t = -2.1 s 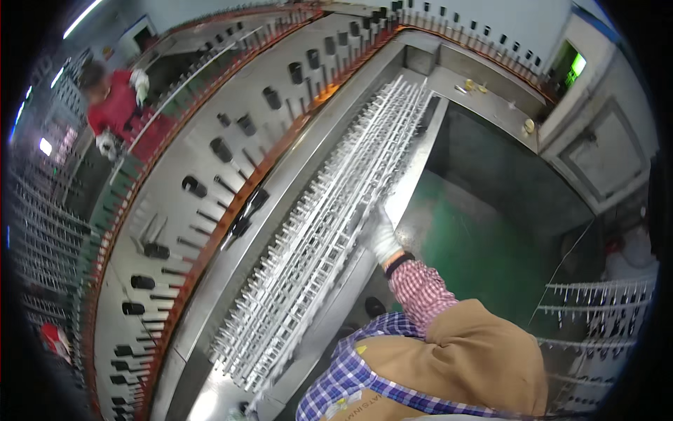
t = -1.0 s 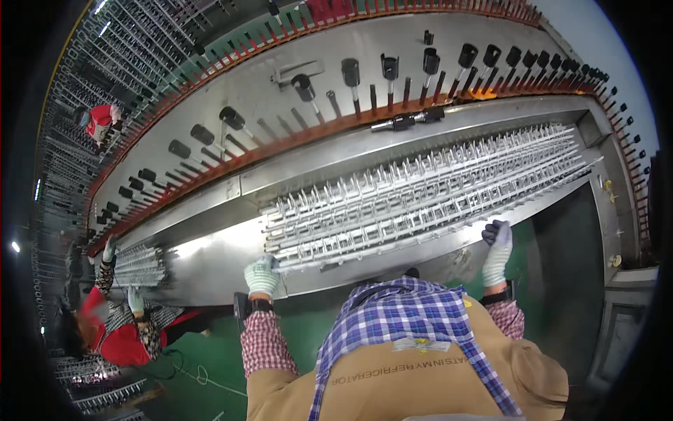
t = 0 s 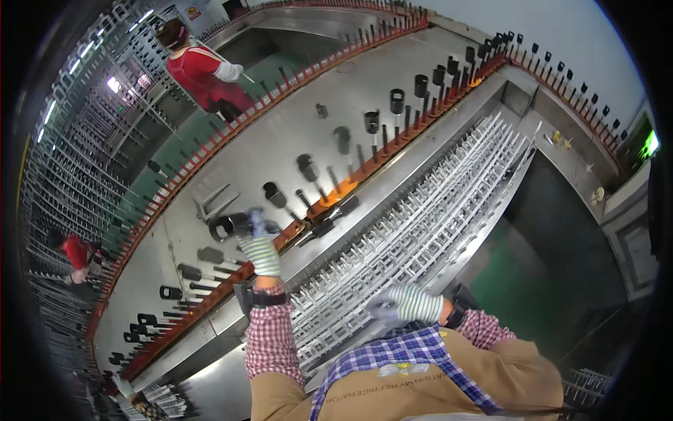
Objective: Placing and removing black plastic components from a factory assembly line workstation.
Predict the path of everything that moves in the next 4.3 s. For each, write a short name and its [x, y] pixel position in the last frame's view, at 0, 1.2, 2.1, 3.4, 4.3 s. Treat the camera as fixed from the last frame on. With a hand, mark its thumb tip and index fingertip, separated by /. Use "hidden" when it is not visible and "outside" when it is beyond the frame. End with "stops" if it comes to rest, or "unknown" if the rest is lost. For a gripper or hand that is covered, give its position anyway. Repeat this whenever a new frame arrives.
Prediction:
long silver peg rack: [426, 286] [396, 328] [386, 344] [448, 303] [430, 305]
black plastic component: [226, 227] [363, 343] [271, 387] [276, 393] [271, 387]
black plastic component: [273, 194] [370, 367] [314, 403] [297, 383] [292, 378]
black plastic component: hidden [447, 96] [372, 317] [317, 376] [316, 370]
black plastic component: hidden hidden hidden [419, 101] [448, 132]
black plastic component: hidden hidden hidden [440, 86] [462, 148]
left hand: [267, 212]/[267, 212] [382, 342]/[374, 338] [320, 380]/[306, 375] [332, 372]/[313, 386] [342, 355]/[340, 357]
right hand: [378, 318]/[373, 307] [429, 106]/[426, 114] [359, 345]/[363, 345] [420, 116]/[419, 122] [444, 159]/[439, 163]

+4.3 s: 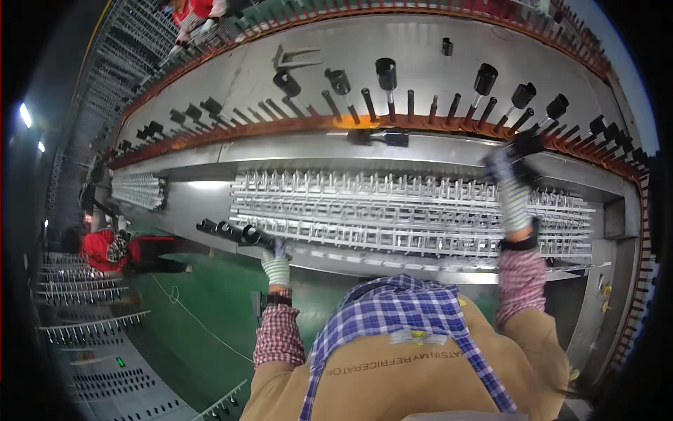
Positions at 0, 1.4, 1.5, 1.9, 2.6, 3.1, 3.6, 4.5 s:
long silver peg rack: [379, 262] [432, 253] [420, 255] [426, 264] [427, 267] [426, 257] [433, 249] [438, 256]
black plastic component: [207, 226] [214, 216] [215, 218] [235, 222] [226, 221] [228, 228] [233, 213] [274, 222]
black plastic component: [226, 229] [232, 217] [233, 219] [250, 225] [242, 227] [247, 229] [256, 214] [296, 226]
black plastic component: [250, 236] [256, 217] [254, 221] [268, 229] [261, 233] [273, 231] [283, 215] [320, 230]
black plastic component: [526, 144] [286, 222] [281, 225] [287, 234] [283, 241] [305, 235] [320, 219] [342, 231]
black plastic component: [523, 172] [319, 222] [312, 227] [316, 241] [317, 248] [343, 238] [360, 222] [370, 235]
black plastic component: hidden hidden hidden [574, 120] [620, 145] [454, 222] [403, 226] [373, 236]
black plastic component: hidden hidden hidden [587, 127] [612, 162] [468, 251] [442, 273] [402, 239]
left hand: [278, 239]/[277, 239] [283, 226]/[271, 221] [279, 231]/[263, 228] [331, 253]/[314, 250] [341, 243]/[338, 240] [366, 238]/[361, 243] [377, 229]/[370, 238] [371, 242]/[352, 238]
right hand: [499, 162]/[492, 160] [476, 200]/[474, 204] [538, 178]/[533, 176] [564, 122]/[564, 124] [608, 143]/[608, 146] [450, 250]/[440, 246] [431, 256]/[426, 242] [582, 170]/[583, 169]

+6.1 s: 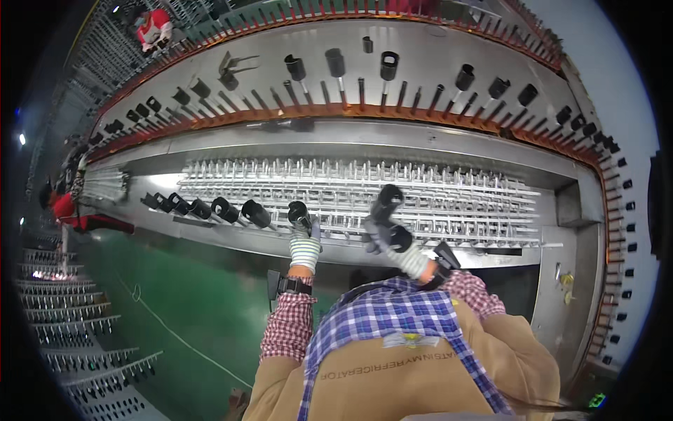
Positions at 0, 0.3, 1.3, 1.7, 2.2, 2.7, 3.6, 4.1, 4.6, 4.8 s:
long silver peg rack: [336, 236] [338, 228] [320, 225] [314, 222] [312, 213] [344, 207] [347, 181] [332, 177] [389, 177] [378, 170]
black plastic component: [150, 201] [151, 197] [167, 190] hidden hidden hidden [202, 144] hidden hidden hidden
black plastic component: [163, 203] [166, 197] [179, 193] hidden hidden hidden [216, 147] hidden hidden hidden
black plastic component: [179, 204] [182, 197] [192, 195] hidden hidden hidden [228, 149] hidden hidden hidden
black plastic component: [200, 208] [205, 202] [211, 199] [218, 191] [229, 180] [243, 166] [244, 152] hidden hidden hidden
black plastic component: [225, 210] [232, 201] [229, 201] [237, 194] [247, 184] [260, 172] [262, 154] [274, 147] hidden hidden
black plastic component: [256, 214] [265, 205] [250, 205] [294, 205] [288, 192] [282, 179] [284, 158] [297, 157] hidden hidden
black plastic component: [299, 215] [310, 204] [280, 207] [310, 211] [309, 199] [307, 187] [313, 161] [318, 165] hidden hidden
black plastic component: [387, 202] [356, 204] [311, 214] [326, 216] [331, 207] [335, 198] [342, 170] [338, 172] hidden hidden
black plastic component: [397, 238] [358, 240] [346, 217] [347, 222] [345, 224] [366, 203] [376, 176] [360, 179] [406, 187] [389, 177]
black plastic component: hidden hidden hidden [547, 101] [583, 148] [524, 162] [414, 183] [385, 188] [416, 194] [403, 189]
black plastic component: hidden hidden hidden hidden [587, 133] [532, 189] [463, 193] [424, 198] [447, 201] [440, 200]
left hand: [316, 222]/[300, 216] [323, 218]/[308, 214] [305, 216]/[302, 212] [343, 232]/[327, 230] [368, 222]/[361, 218] [391, 205]/[387, 207] [398, 187]/[390, 195] [384, 194]/[366, 191] [423, 208]/[412, 204] [425, 209]/[418, 201]
right hand: [389, 225]/[373, 228] [353, 228]/[353, 219] [496, 170]/[489, 167] [540, 107]/[538, 111] [578, 139]/[577, 143] [512, 184]/[505, 180] [450, 211]/[453, 216] [573, 157]/[572, 158] [607, 160]/[602, 162] [611, 176]/[610, 178]

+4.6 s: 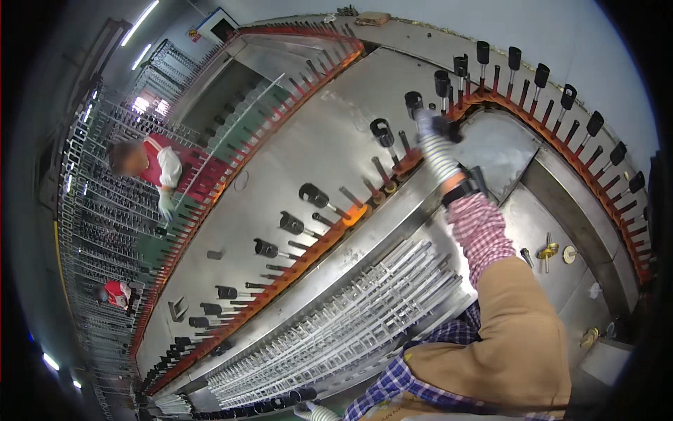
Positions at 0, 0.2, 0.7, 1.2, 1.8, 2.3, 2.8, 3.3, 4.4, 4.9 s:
long silver peg rack: [258, 412] [251, 411] [261, 411] [263, 408] [262, 409] [260, 420] [254, 414] [265, 406] outside outside
black plastic component: hidden hidden hidden [235, 410] [237, 411] outside [237, 416] [236, 407] hidden hidden
black plastic component: hidden hidden hidden [251, 407] [251, 405] [250, 420] [250, 412] [250, 404] outside hidden
black plastic component: [278, 403] [264, 406] [267, 403] [269, 399] [268, 396] [261, 415] [274, 404] [266, 400] outside hidden
black plastic component: [291, 398] [282, 402] [288, 396] [294, 390] [291, 385] [274, 408] [290, 400] [288, 394] outside outside
black plastic component: [305, 394] [304, 394] [311, 389] [317, 382] [317, 377] [293, 404] [313, 397] [315, 390] outside outside
black plastic component: [446, 128] [472, 107] [449, 114] [352, 367] [356, 355] [313, 388] [341, 387] [353, 377] outside outside
black plastic component: hidden hidden [456, 143] [376, 383] [393, 344] [341, 376] [373, 374] [392, 362] outside outside
black plastic component: hidden hidden hidden hidden hidden hidden [510, 108] [441, 373] outside hidden
left hand: [303, 402]/[296, 404] [313, 394]/[307, 392] [321, 386]/[317, 382] [325, 385]/[317, 377] [327, 381]/[317, 374] [327, 387]/[318, 382] [326, 393]/[319, 386] [325, 392]/[318, 386] outside outside
right hand: [416, 125]/[422, 125] [456, 101]/[460, 100] [425, 134]/[421, 136] [365, 377]/[359, 377] [386, 364]/[395, 355] [462, 269]/[451, 267] [489, 134]/[492, 130] [426, 390]/[432, 379] outside outside

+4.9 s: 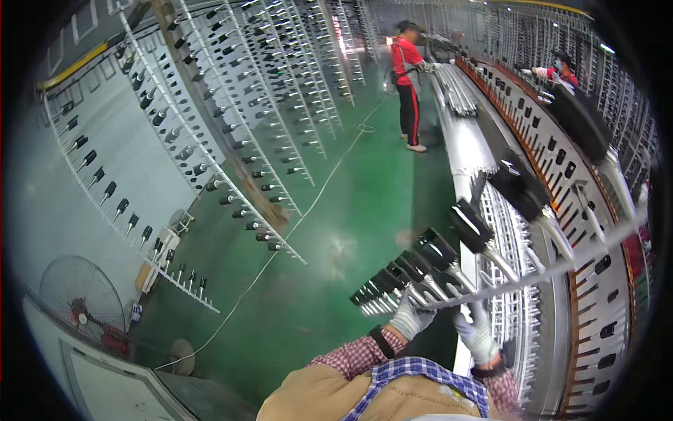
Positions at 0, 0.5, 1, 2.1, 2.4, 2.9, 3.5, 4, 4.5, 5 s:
long silver peg rack: [463, 300] [283, 119] [215, 81] hidden hidden hidden hidden hidden hidden hidden
long silver peg rack: hidden hidden hidden hidden hidden [525, 213] [530, 231] [522, 219] [534, 195] [531, 204]
left hand: [404, 288]/[425, 289] [316, 241]/[333, 241] [284, 269]/[294, 263] [452, 176]/[454, 181] [490, 142]/[489, 145] [508, 165]/[506, 163] [505, 124]/[505, 126] [492, 128]/[491, 129] [507, 145]/[506, 148] [549, 157]/[550, 160]
right hand: [462, 318]/[465, 297] [303, 175]/[299, 174] [211, 81]/[210, 84] [508, 204]/[506, 207] [512, 223]/[508, 227] [509, 199]/[507, 204] [547, 249]/[542, 251] [535, 246]/[536, 247] [552, 216]/[550, 220] [525, 193]/[533, 204]

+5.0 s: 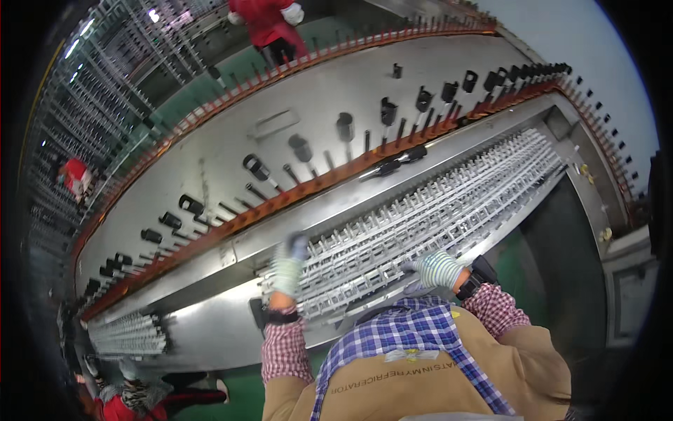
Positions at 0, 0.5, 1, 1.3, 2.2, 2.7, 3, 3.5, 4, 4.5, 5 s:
long silver peg rack: [426, 270] [472, 248] [491, 229] [470, 242] [421, 259] [442, 248] [460, 242] [456, 245] [442, 253] [440, 242] [441, 234]
black plastic component: [301, 147] [336, 135] [426, 114] [425, 122] [314, 292] [337, 288] [325, 298] [334, 303] [318, 301] [319, 281] [319, 273]
black plastic component: [345, 126] [345, 126] [345, 126] [425, 105] [327, 312] [368, 308] [356, 285] [363, 299] [351, 291] [357, 266] [357, 257]
black plastic component: hidden hidden hidden hidden hidden hidden [391, 100] [410, 107] [459, 95] [412, 224] [407, 234]
black plastic component: hidden hidden hidden hidden hidden hidden hidden hidden [454, 79] [436, 247] [457, 212]
left hand: [302, 238]/[301, 233] [353, 143]/[344, 145] [439, 123]/[423, 122] [441, 129]/[433, 124] [336, 296]/[326, 302] [391, 280]/[378, 277] [380, 273]/[376, 270] [382, 272]/[369, 277] [376, 283]/[369, 288] [380, 263]/[368, 274] [381, 259]/[368, 260]
right hand: [411, 287]/[411, 263] [425, 280]/[414, 259] [465, 252]/[460, 247] [465, 251]/[456, 244] [457, 244]/[459, 232] [459, 242]/[456, 229] [452, 196]/[442, 191] [395, 106]/[389, 110] [458, 90]/[454, 91] [427, 238]/[416, 240] [443, 224]/[441, 229]

